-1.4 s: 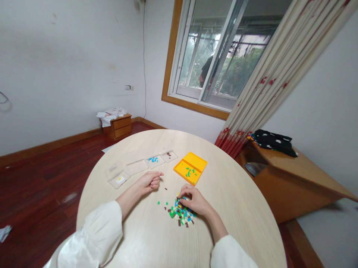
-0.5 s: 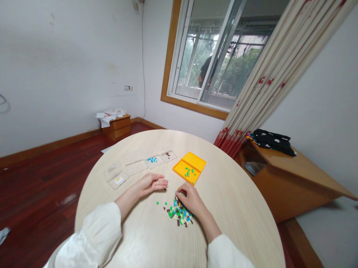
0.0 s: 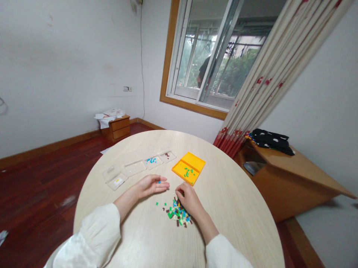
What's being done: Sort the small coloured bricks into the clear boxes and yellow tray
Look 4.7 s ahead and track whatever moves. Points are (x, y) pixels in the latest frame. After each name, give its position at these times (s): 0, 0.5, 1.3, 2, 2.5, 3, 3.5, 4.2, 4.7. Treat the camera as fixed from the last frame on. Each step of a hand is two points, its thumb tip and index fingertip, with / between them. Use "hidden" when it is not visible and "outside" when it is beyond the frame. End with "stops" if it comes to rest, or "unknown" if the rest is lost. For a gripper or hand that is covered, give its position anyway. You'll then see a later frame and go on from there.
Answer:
small blue brick: (159, 182) (164, 188) (156, 183) (158, 185) (158, 185) (158, 184) (159, 185) (156, 168) (154, 158)
left hand: (162, 178)/(166, 180) (166, 183)/(169, 185) (162, 180)/(163, 178) (162, 179)/(167, 180) (162, 179)/(167, 181) (162, 178)/(167, 181) (163, 181)/(168, 183) (165, 186)/(166, 183) (150, 152)/(156, 155)
right hand: (178, 191)/(175, 193) (177, 185)/(172, 183) (173, 202)/(171, 205) (175, 205)/(173, 205) (175, 203)/(173, 204) (175, 198)/(173, 200) (176, 189)/(173, 189) (177, 186)/(174, 182) (177, 187)/(174, 183)

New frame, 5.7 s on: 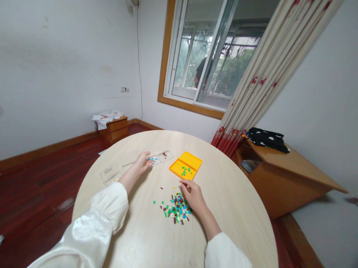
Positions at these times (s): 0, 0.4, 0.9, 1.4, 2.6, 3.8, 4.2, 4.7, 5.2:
left hand: (151, 153)/(151, 151) (158, 164)/(155, 169) (163, 176)/(162, 179) (170, 185)/(168, 185) (163, 181)/(165, 180) (166, 185)/(165, 183) (135, 170)/(135, 173) (124, 170)/(122, 173) (126, 177)/(126, 173)
right hand: (182, 184)/(178, 182) (179, 186)/(174, 184) (177, 185)/(175, 188) (172, 186)/(171, 188) (178, 194)/(173, 193) stops

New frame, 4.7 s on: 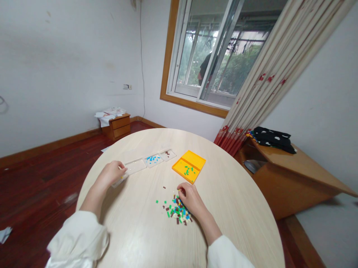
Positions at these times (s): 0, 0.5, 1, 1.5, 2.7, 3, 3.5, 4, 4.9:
small clear hinged box with yellow bricks: (117, 178) (112, 172) (120, 165) (136, 161) (142, 167) stops
empty clear tray: (136, 166) (136, 166) (142, 163) (153, 161) (158, 164) stops
clear box with blue and brown bricks: (160, 157) (160, 157) (164, 155) (172, 153) stops
left hand: (126, 169)/(124, 171) (128, 175)/(129, 171) (134, 169)/(134, 173) (147, 167)/(146, 171) (156, 170)/(159, 169) (174, 183)/(173, 186) (173, 185)/(171, 190) (141, 166)/(144, 163) (168, 184)/(169, 187)
right hand: (182, 191)/(177, 191) (181, 192)/(177, 191) (182, 192)/(177, 191) (181, 191)/(176, 191) (182, 184)/(181, 184) (180, 185)/(178, 187) (176, 189)/(173, 192) (179, 185)/(176, 184) (172, 186)/(173, 187)

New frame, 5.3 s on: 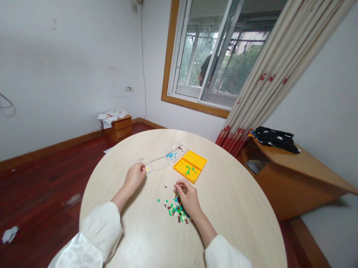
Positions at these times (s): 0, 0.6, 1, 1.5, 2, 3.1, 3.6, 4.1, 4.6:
small clear hinged box with yellow bricks: (146, 167) (145, 166) (146, 167) (151, 170) (158, 173) (159, 180) (168, 187) (163, 182) (164, 183)
left hand: (143, 169)/(146, 170) (149, 168)/(148, 176) (148, 172)/(147, 169) (150, 176)/(151, 179) (156, 175)/(156, 179) (156, 170)/(155, 173) (168, 177)/(164, 178) (160, 170)/(156, 171) (161, 171)/(158, 172)
right hand: (176, 185)/(176, 185) (187, 185)/(181, 183) (190, 187)/(184, 187) (181, 199)/(179, 197) (185, 200)/(185, 201) (181, 195)/(181, 198) (179, 186)/(176, 185) (177, 191)/(175, 193) (178, 195)/(176, 198)

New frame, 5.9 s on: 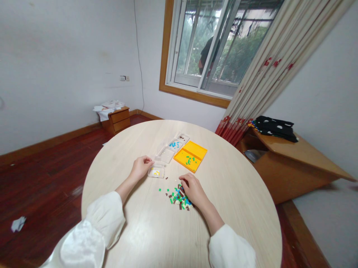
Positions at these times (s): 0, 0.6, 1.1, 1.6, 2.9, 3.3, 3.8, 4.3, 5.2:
left hand: (154, 162)/(152, 163) (185, 194)/(188, 196) (184, 191)/(185, 196) (151, 166)/(153, 168) (161, 168)/(159, 174) (177, 182)/(176, 189) (174, 180)/(172, 184) (152, 171)/(155, 169) (160, 172)/(162, 172)
right hand: (183, 180)/(178, 180) (190, 176)/(185, 175) (190, 177)/(185, 175) (188, 178)/(184, 176) (187, 199)/(185, 204) (182, 181)/(181, 185) (178, 185)/(177, 185) (194, 201)/(190, 204) (191, 198)/(187, 203)

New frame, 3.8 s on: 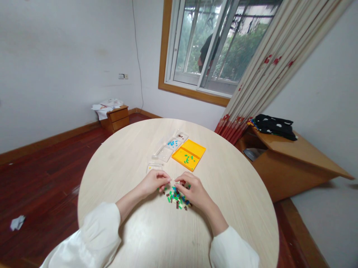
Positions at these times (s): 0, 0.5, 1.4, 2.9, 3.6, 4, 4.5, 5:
small clear hinged box with yellow bricks: (154, 167) (154, 167) (154, 167) (154, 167) (153, 173) (152, 172) (157, 175) (158, 171)
left hand: (172, 179)/(169, 183) (150, 170)/(153, 168) (158, 170)/(160, 170) (149, 162)/(149, 153) (145, 170)/(155, 166) (149, 171)/(152, 155) (157, 186)/(164, 172) (156, 178)/(164, 172)
right hand: (175, 184)/(174, 184) (192, 199)/(188, 203) (189, 197)/(185, 202) (184, 177)/(181, 174) (179, 180)/(176, 179) (183, 178)/(179, 177) stops

